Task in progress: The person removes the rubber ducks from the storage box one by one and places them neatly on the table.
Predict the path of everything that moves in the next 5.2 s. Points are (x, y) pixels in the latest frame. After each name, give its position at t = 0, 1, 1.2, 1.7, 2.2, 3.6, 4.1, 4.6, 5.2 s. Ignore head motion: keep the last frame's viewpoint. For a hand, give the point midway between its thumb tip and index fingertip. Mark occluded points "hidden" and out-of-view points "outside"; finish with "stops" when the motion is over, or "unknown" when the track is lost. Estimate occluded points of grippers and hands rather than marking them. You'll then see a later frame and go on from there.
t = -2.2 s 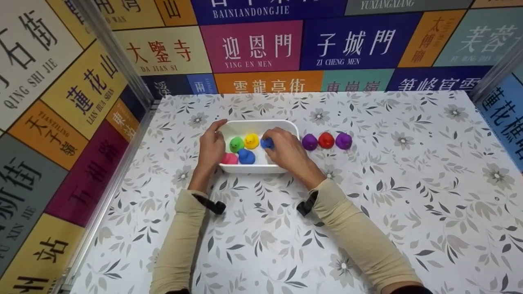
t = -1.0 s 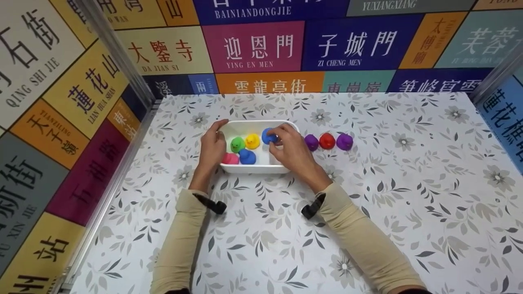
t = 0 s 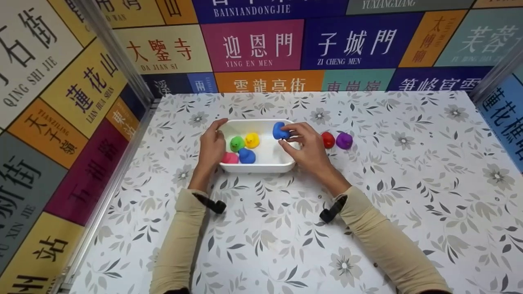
blue rubber duck: (280, 131) (316, 127) (324, 126) (339, 124) (354, 125) (361, 140) stops
right hand: (285, 132) (321, 130) (328, 127) (345, 124) (359, 122) (367, 135) stops

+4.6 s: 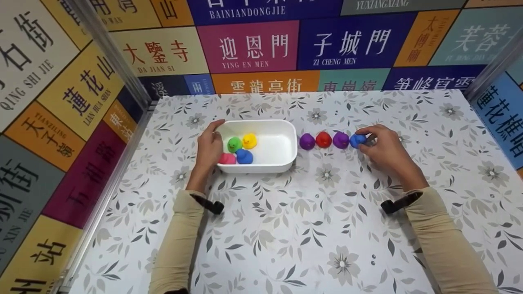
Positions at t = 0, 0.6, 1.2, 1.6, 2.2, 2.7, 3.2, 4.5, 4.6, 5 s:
right hand: (362, 137) (361, 136) (359, 121) (347, 121) (322, 127) (304, 130) (283, 135) (249, 152) (248, 153) (245, 154)

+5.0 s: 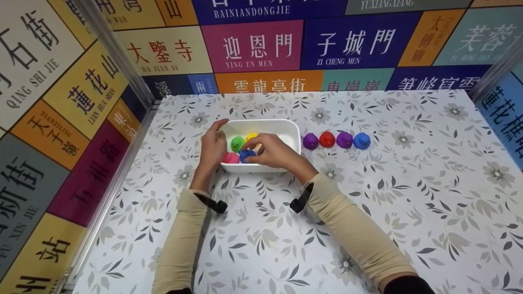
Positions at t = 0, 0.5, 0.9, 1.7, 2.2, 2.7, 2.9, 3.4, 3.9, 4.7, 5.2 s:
blue rubber duck: (247, 156) (246, 156) (246, 156) (250, 154) (251, 141) (268, 134) (273, 134) (282, 138) (290, 140) (302, 143) (310, 148)
right hand: (249, 153) (248, 151) (248, 148) (250, 148) (255, 135) (272, 128) (278, 128) (286, 133) (294, 137) (309, 141) (316, 147)

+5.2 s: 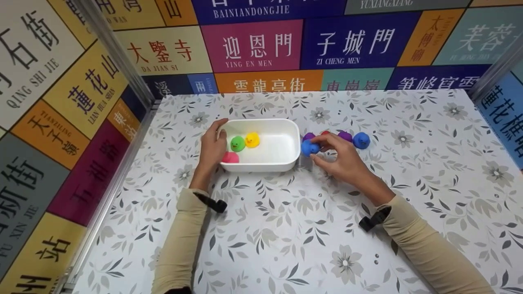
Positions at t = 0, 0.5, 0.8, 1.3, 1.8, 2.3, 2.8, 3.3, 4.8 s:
blue rubber duck: (310, 148) (311, 159) (311, 157) (310, 155) stops
right hand: (316, 146) (317, 156) (316, 155) (315, 152) (314, 150) (308, 145) (298, 136) (286, 139) (255, 136)

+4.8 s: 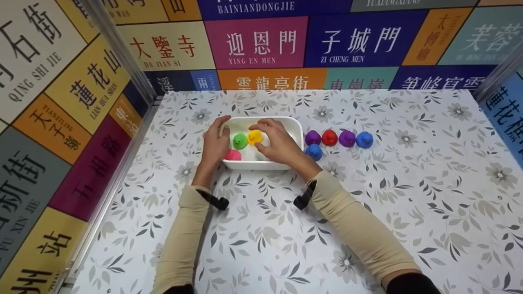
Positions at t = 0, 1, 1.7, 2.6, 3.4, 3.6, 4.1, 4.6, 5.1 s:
yellow rubber duck: (255, 137) (254, 140) (258, 138) (258, 127) (267, 129) (273, 131) (288, 129) (303, 130) (317, 134)
right hand: (258, 133) (260, 136) (263, 134) (265, 125) (275, 125) (281, 127) (296, 127) (308, 130) (323, 133)

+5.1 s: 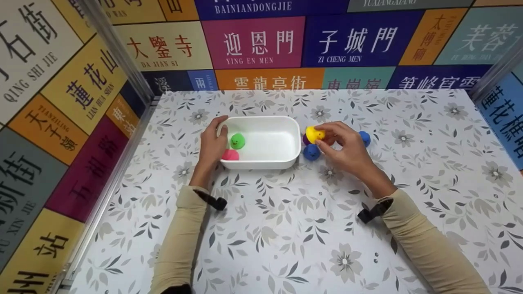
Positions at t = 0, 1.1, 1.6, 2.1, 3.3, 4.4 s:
yellow rubber duck: (315, 134) (327, 146) stops
right hand: (321, 132) (332, 143) (332, 148) (333, 149) (330, 147) (306, 136)

